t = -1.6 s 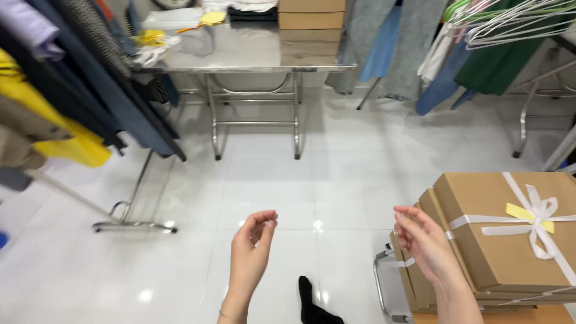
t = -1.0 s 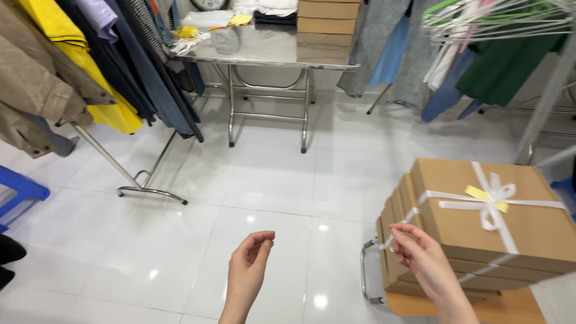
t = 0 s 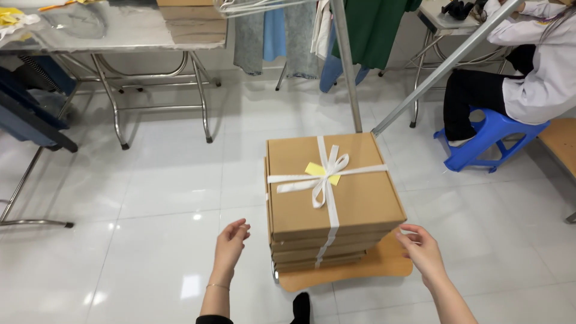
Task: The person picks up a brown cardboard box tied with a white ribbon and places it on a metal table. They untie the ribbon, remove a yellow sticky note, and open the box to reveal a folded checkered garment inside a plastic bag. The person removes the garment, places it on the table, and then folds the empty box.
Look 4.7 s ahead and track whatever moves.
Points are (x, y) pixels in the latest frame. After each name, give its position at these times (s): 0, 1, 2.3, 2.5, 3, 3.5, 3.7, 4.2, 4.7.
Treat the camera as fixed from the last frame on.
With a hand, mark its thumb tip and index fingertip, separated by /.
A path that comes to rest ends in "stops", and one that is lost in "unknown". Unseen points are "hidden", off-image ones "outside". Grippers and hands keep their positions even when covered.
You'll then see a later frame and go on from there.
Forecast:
brown cardboard box: (331, 184) (298, 181) (60, 77) (65, 61) (79, 31) (89, 12) (94, 7) (97, 3) (97, 3)
white ribbon: (326, 176) (292, 170) (46, 66) (50, 53) (72, 22) (88, 5) (93, 2) (101, 4) (101, 4)
yellow sticky note: (320, 173) (286, 168) (36, 65) (42, 51) (66, 19) (83, 2) outside (95, 0) (103, 9)
left hand: (245, 226)/(246, 221) (246, 242)/(246, 247) outside outside/(14, 115) (9, 42)/(24, 54) (28, 10)/(41, 22) (34, 4)/(46, 17) (53, 12)/(48, 11) (104, 11)/(97, 10)
right hand: (398, 232)/(399, 228) (377, 187)/(384, 191) (141, 68)/(153, 75) (137, 50)/(146, 56) (134, 35)/(142, 42) (131, 25)/(137, 31) (129, 20)/(137, 26) outside/(143, 1) outside

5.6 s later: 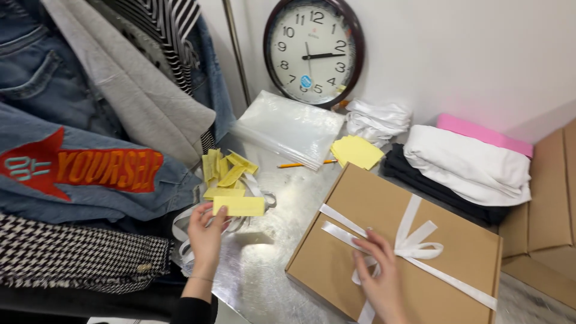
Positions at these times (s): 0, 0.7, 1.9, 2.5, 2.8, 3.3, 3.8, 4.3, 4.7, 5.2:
white ribbon: (403, 251) (403, 251) (403, 251) (390, 254) (390, 250) (386, 252) (396, 250) (400, 255) (392, 253) (389, 253)
yellow sticky note: (239, 206) (224, 207) (219, 177) stops
left hand: (224, 209)/(215, 206) (210, 227)/(205, 227) (213, 188)/(205, 175) (358, 249)/(367, 243) (344, 238)/(343, 241) (266, 243)/(262, 227) (375, 262)/(380, 238) (386, 276)/(372, 270) (387, 251)/(385, 246) (388, 251)/(386, 246)
right hand: (357, 253)/(353, 244) (230, 198)/(224, 203) (294, 222)/(295, 218) (434, 289)/(434, 282) (440, 275)/(437, 267) (401, 266)/(410, 240) (524, 310)/(525, 309) (518, 312)/(521, 305) (403, 259)/(404, 254) (394, 255)/(396, 254)

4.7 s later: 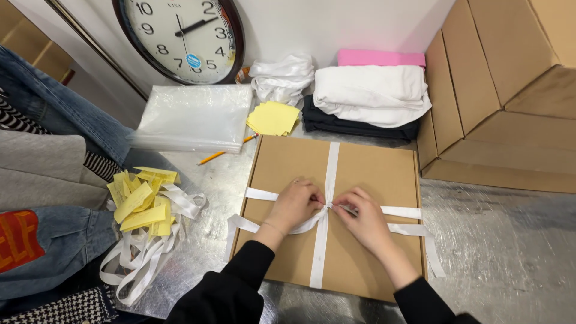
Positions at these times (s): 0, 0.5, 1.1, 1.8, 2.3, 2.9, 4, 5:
white ribbon: (327, 207) (324, 208) (351, 209) (350, 210) (340, 212) (355, 223) (323, 206) (329, 212)
left hand: (322, 206)/(319, 203) (322, 207)/(319, 203) (321, 207)/(318, 204) (346, 206)/(342, 205) (309, 188)/(303, 177) (336, 240)/(337, 215) (320, 241)/(306, 231) (173, 298)/(172, 283)
right hand: (336, 209)/(335, 204) (329, 208)/(330, 207) (367, 209)/(369, 207) (360, 212)/(357, 210) (361, 228)/(359, 231) (364, 260)/(374, 261) (366, 194)/(383, 184) (536, 183)/(545, 181)

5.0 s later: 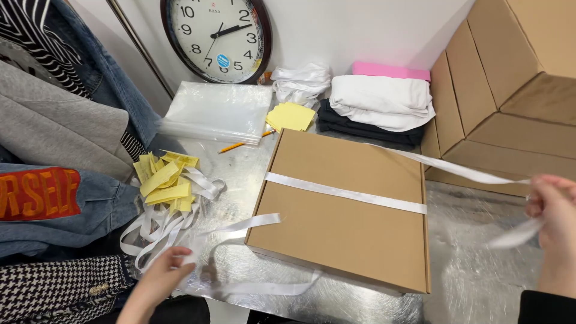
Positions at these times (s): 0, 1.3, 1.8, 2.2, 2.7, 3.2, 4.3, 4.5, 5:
white ribbon: (347, 194) (364, 181) (444, 120) (435, 142) (382, 136) (424, 177) (436, 178) (450, 174) (416, 143)
left hand: (195, 266)/(193, 254) (311, 203)/(301, 177) (425, 134)/(422, 155) (443, 146)/(453, 168) (378, 65)/(378, 64) (399, 192)/(457, 230) (420, 184)/(411, 208) (404, 185)/(400, 209) (444, 53)/(460, 35)
right hand: (533, 181)/(540, 179) (373, 182)/(368, 182) (437, 103)/(437, 99) (431, 133)/(428, 122) (439, 169)/(365, 196) (454, 97)/(448, 122) (493, 118)/(487, 149) outside/(563, 147) (431, 143)/(377, 168)

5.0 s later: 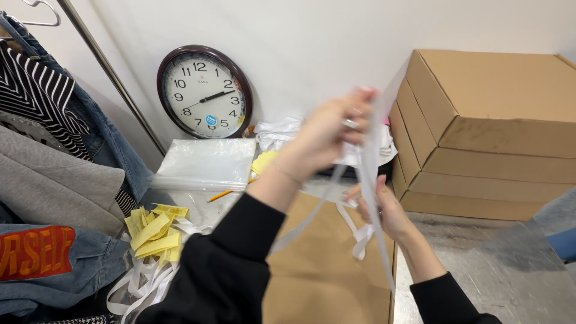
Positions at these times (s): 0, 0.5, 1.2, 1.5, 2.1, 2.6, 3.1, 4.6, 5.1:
white ribbon: (367, 176) (320, 182) (318, 178) (306, 232) (316, 208) (292, 222) (317, 243) (129, 260) hidden
white ribbon: (142, 283) (142, 283) (142, 283) (142, 283) (142, 283) (142, 283) (142, 283) (142, 283) (133, 254)
left hand: (366, 109)/(375, 97) (310, 113)/(323, 125) (221, 178)/(238, 180) (318, 255)/(284, 191) (276, 200)/(297, 208) (288, 178)/(281, 194) (287, 216)/(290, 234) (150, 261)/(119, 271) (111, 239)/(126, 233)
right hand: (383, 174)/(346, 201) (356, 191)/(354, 174) (381, 168)/(377, 187) (305, 224)/(319, 231) (360, 195)/(364, 216) (325, 231)/(313, 247) (331, 202)/(327, 214) (265, 247)/(267, 255) (261, 232)/(262, 217)

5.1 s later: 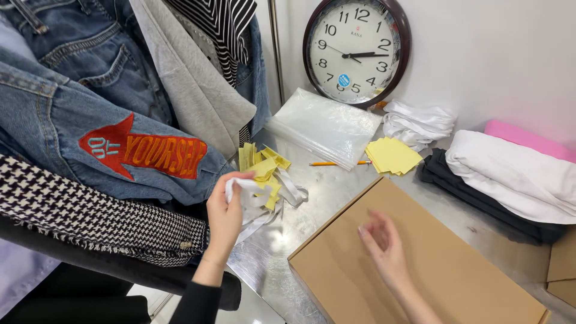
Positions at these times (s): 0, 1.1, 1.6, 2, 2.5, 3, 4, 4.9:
white ribbon: (248, 198) (375, 193) (385, 180) (368, 181) (389, 186) (362, 204) (356, 191) (338, 178)
left hand: (237, 179)/(248, 177) (390, 203)/(412, 164) (392, 169)/(393, 133) (367, 169)/(394, 141) (389, 212)/(397, 210) (360, 227)/(411, 197) (410, 153)/(401, 168) (361, 240)/(369, 253)
right hand: (361, 231)/(367, 215) (377, 153)/(373, 167) (362, 187)/(378, 156) (353, 184)/(372, 161) (411, 138)/(413, 133) (387, 146)/(383, 164) (335, 196)/(389, 165) (349, 170)/(345, 176)

